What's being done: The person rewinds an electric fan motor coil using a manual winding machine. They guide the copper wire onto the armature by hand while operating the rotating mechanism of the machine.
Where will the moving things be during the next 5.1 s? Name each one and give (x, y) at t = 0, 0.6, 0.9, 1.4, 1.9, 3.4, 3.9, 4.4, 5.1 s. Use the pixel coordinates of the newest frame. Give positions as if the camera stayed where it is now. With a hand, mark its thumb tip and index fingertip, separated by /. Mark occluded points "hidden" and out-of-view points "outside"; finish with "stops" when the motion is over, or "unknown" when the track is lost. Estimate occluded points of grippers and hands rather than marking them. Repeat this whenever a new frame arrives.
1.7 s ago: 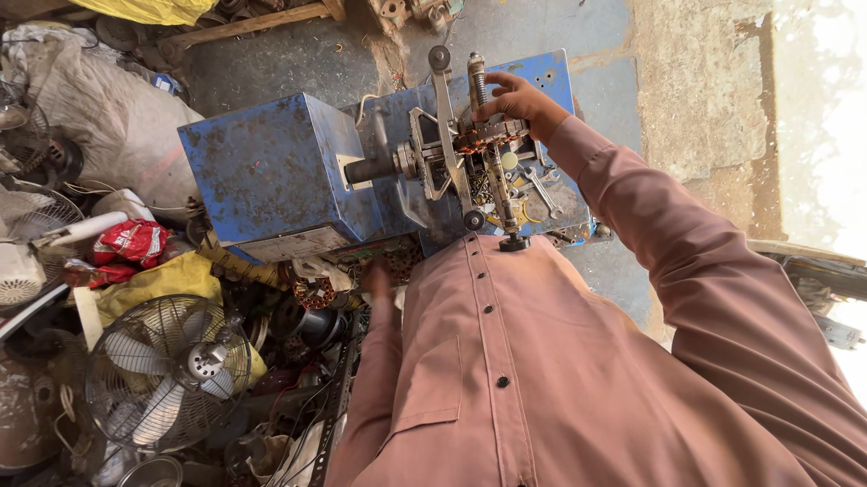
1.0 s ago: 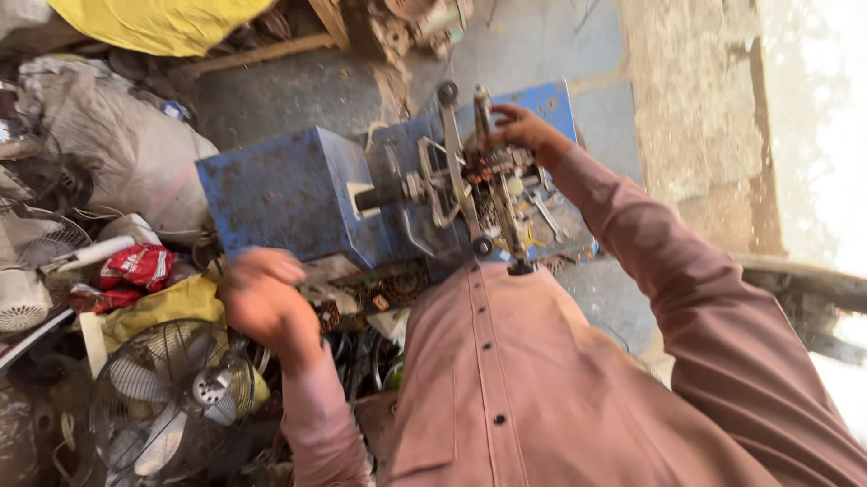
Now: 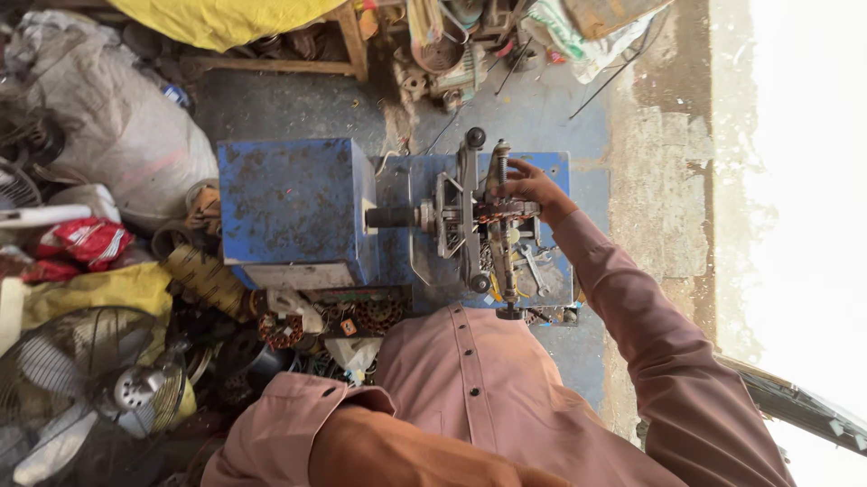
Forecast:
left hand: outside outside (267, 314)/(260, 307) (230, 209)/(229, 212) (234, 205)/(235, 207) (226, 211)/(230, 206) (223, 204)/(226, 201) (221, 203)/(223, 201) (222, 203)/(219, 200)

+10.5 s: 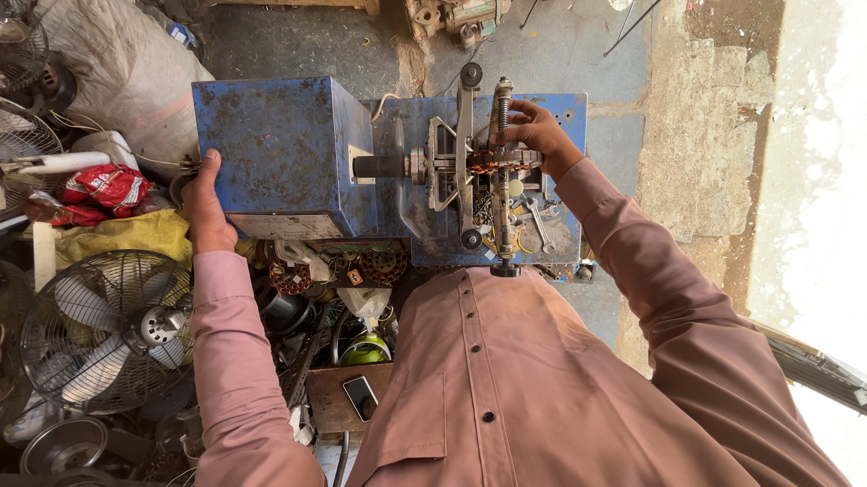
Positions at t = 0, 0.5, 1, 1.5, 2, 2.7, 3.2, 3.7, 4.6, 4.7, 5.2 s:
copper-wound fan motor armature: (504, 161) (503, 164) (503, 162) (503, 160) (505, 159) (505, 160) (506, 160) (507, 162) (515, 165) stops
left hand: (212, 153)/(215, 154) (210, 154)/(213, 155) (211, 154)/(215, 155) (211, 153)/(216, 153) (212, 150)/(217, 150) (214, 150)/(218, 149) (216, 151)/(219, 149) (217, 151)/(222, 153) (556, 168)/(561, 139) (550, 166)/(557, 139) (476, 95)/(470, 85)
right hand: (497, 140)/(501, 105) (495, 142)/(501, 107) (496, 141)/(502, 106) (496, 140)/(502, 105) (497, 138)/(501, 103) (498, 139)/(503, 103) (498, 140)/(503, 105) (503, 136)/(512, 104) (507, 162)/(520, 149) (510, 161)/(524, 146) (533, 173)/(550, 149)

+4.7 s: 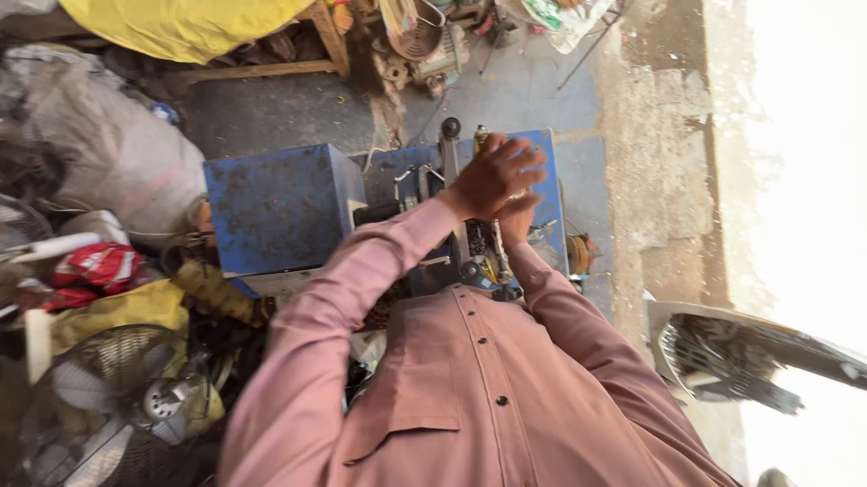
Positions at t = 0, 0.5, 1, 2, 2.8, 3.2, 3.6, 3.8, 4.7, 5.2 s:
left hand: (541, 199)/(542, 174) (468, 144)/(461, 135) (502, 224)/(498, 225) (527, 219)/(526, 205) (498, 224)/(490, 235) (500, 168)/(485, 175) (499, 164)/(484, 155) (492, 168)/(494, 155) (479, 145)/(477, 160) (477, 144)/(475, 156)
right hand: (495, 192)/(505, 178) (521, 203)/(533, 181) (539, 176)/(531, 173) (534, 183)/(518, 173) (526, 209)/(524, 193) (507, 232)/(514, 201) (438, 273)/(432, 253) (509, 205)/(521, 189) (514, 197)/(529, 191) (504, 198)/(492, 192)

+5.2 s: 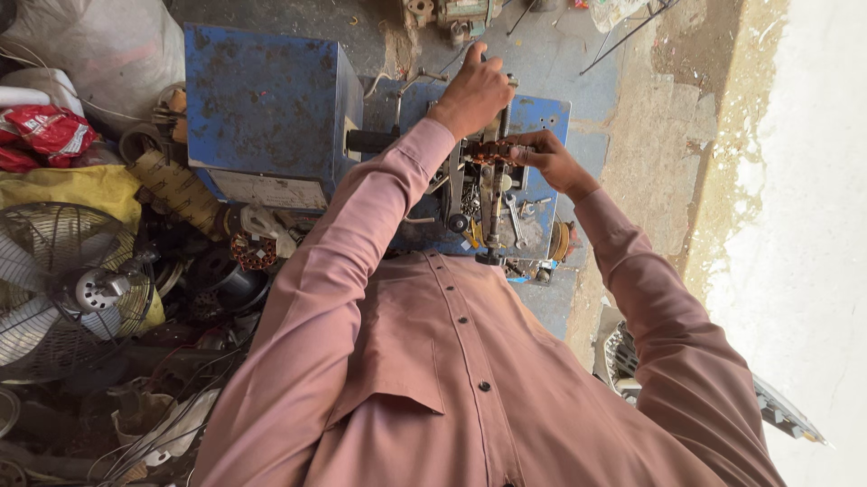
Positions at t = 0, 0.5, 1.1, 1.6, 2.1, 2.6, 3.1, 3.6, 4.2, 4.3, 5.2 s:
left hand: (493, 91)/(488, 104) (523, 82)/(518, 81) (530, 78)/(521, 77) (267, 61)/(240, 30) (181, 142)/(187, 131) (165, 195)/(157, 195) (172, 251)/(167, 262) (372, 227)/(373, 229) (376, 206)/(382, 208) (362, 209)/(368, 211) (306, 218)/(310, 224)
right hand: (509, 153)/(497, 146) (503, 149)/(494, 144) (493, 149)/(490, 145) (622, 98)/(592, 88) (533, 108)/(521, 112) (471, 156)/(491, 130) (477, 164)/(498, 133) (508, 106)/(496, 110) (485, 122)/(493, 110) (485, 122)/(496, 103) (493, 119)/(496, 102)

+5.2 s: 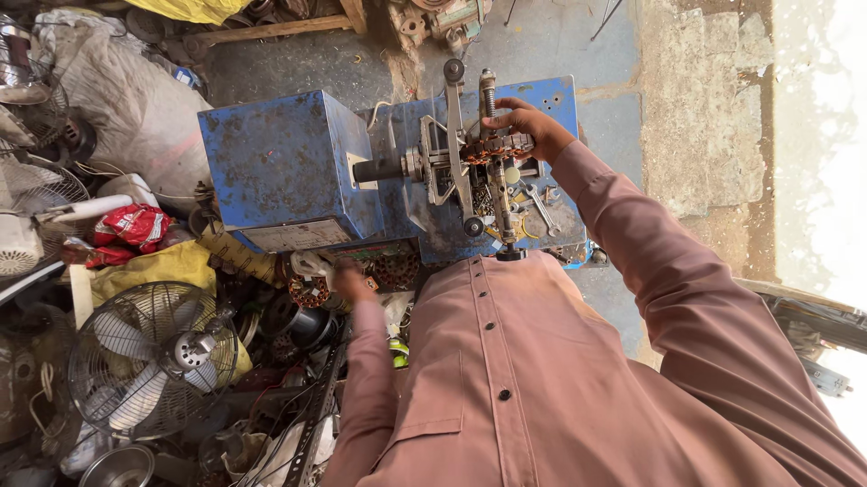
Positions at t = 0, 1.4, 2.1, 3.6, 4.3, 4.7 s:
left hand: (342, 257)/(347, 262) (227, 209)/(236, 195) stops

